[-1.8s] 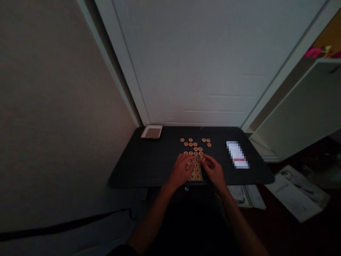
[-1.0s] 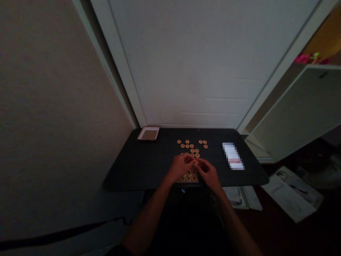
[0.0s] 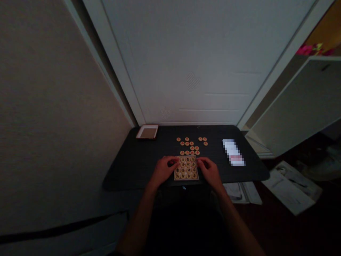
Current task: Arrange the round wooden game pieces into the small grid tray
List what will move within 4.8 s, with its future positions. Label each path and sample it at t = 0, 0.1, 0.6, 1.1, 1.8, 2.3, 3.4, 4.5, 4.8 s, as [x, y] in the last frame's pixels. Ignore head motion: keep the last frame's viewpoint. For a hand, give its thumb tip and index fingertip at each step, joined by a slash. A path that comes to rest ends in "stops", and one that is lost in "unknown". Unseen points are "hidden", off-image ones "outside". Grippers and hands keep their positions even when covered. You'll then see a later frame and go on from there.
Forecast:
right hand: [199, 161]/[196, 161] [199, 161]/[196, 161] [198, 162]/[196, 161] [198, 162]/[196, 161] [198, 162]/[196, 161] [199, 162]/[196, 161] [195, 165]/[192, 162] [205, 141]/[204, 139] [208, 141]/[205, 140]

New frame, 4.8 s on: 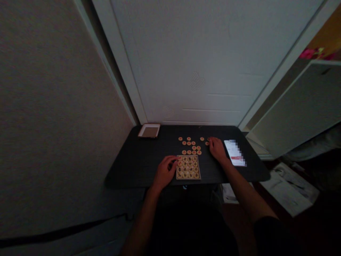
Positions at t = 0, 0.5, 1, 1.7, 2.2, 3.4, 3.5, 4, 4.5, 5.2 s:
round wooden game piece: [209, 139] [213, 151] [206, 158] [191, 163] [192, 164] stops
left hand: [176, 162]/[179, 160] [177, 162]/[179, 160] [176, 161]/[177, 158] [193, 165]/[194, 166] [192, 166]/[195, 164] [192, 167]/[192, 162] [192, 167]/[192, 162] stops
right hand: [210, 141]/[207, 140] [212, 151]/[211, 149] [207, 161]/[205, 156] [193, 171]/[191, 162] [194, 170]/[193, 163] [195, 168]/[192, 162] [195, 167]/[192, 162] [195, 168]/[192, 162] stops

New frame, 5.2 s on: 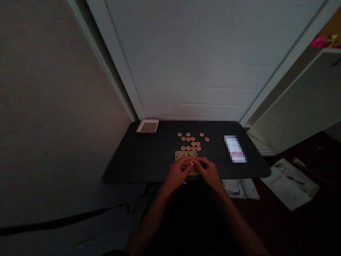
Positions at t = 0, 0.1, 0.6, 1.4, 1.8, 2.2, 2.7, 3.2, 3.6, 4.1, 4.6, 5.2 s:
round wooden game piece: [192, 162] [193, 162] [193, 162] [186, 161] [178, 162] [179, 161] [179, 161] [179, 161] [179, 160] [179, 160] hidden hidden
left hand: [193, 166]/[193, 159] [193, 166]/[193, 159] [193, 166]/[193, 159] [187, 162]/[186, 159] [179, 164]/[178, 162] [180, 165]/[180, 162] [180, 165]/[181, 162] [180, 166]/[181, 163] [179, 164]/[180, 160] [177, 162]/[178, 158] [185, 146]/[188, 144] [190, 140]/[189, 140]

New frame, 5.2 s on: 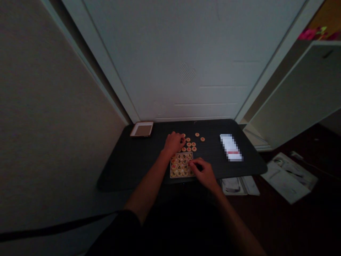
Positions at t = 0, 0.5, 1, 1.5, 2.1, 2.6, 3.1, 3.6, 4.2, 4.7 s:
round wooden game piece: [183, 139] [183, 139] [183, 139] [180, 154] [179, 160] [178, 159] [187, 162] [187, 163] [187, 156] [186, 156]
left hand: [185, 141]/[184, 141] [185, 141]/[184, 140] [185, 141]/[185, 139] [182, 157]/[181, 150] [182, 164]/[181, 158] [181, 161]/[179, 158] [186, 164]/[189, 160] [188, 164]/[190, 162] [171, 158]/[172, 155] [173, 162]/[176, 156]
right hand: [191, 164]/[189, 164] [191, 164]/[188, 164] [191, 164]/[189, 165] [190, 164]/[188, 164] [191, 165]/[188, 164] [191, 165]/[189, 164] [189, 166]/[188, 162] [190, 165]/[188, 161] [188, 158]/[185, 154] [186, 158]/[183, 154]

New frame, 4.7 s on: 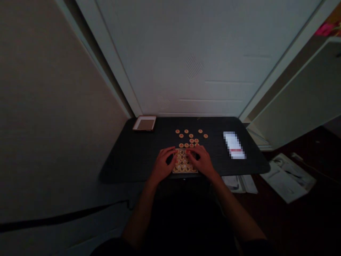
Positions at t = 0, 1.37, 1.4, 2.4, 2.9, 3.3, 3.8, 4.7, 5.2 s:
round wooden game piece: [191, 136] [191, 136] [191, 136] [192, 135] [193, 133] [196, 142] [195, 147] [193, 150] [193, 150]
left hand: [175, 157]/[178, 152] [176, 157]/[178, 152] [176, 156]/[178, 152] [193, 136]/[192, 136] [194, 135]/[194, 132] [198, 143]/[200, 141] [195, 148]/[197, 147] [192, 151]/[194, 148] [193, 154]/[194, 149]
right hand: [188, 154]/[186, 150] [189, 154]/[187, 151] [189, 154]/[187, 151] [202, 149]/[198, 146] [202, 149]/[198, 146] [201, 148]/[198, 146] [195, 152]/[195, 145] [193, 154]/[193, 147] [195, 152]/[194, 150]

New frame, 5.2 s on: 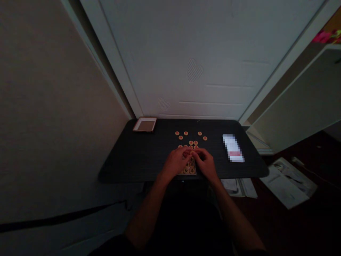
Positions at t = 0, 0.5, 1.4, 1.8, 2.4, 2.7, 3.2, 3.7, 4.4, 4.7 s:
round wooden game piece: [192, 152] [192, 154] [192, 153] [192, 153] [191, 154] [191, 154] [189, 154] [188, 154] [182, 153] [182, 154]
left hand: [192, 156]/[194, 151] [192, 157]/[194, 153] [191, 156]/[192, 153] [191, 155]/[193, 153] [192, 157]/[193, 152] [191, 158]/[192, 152] [190, 157]/[190, 152] [188, 156]/[188, 153] [181, 153]/[181, 151] [182, 154]/[182, 153]
right hand: [194, 154]/[193, 152] [196, 153]/[194, 153] [195, 154]/[193, 155] [193, 155]/[192, 153] [195, 154]/[193, 153] [195, 154]/[193, 153] [193, 155]/[191, 153] [192, 156]/[190, 153] [192, 155]/[189, 152] [190, 157]/[186, 154]

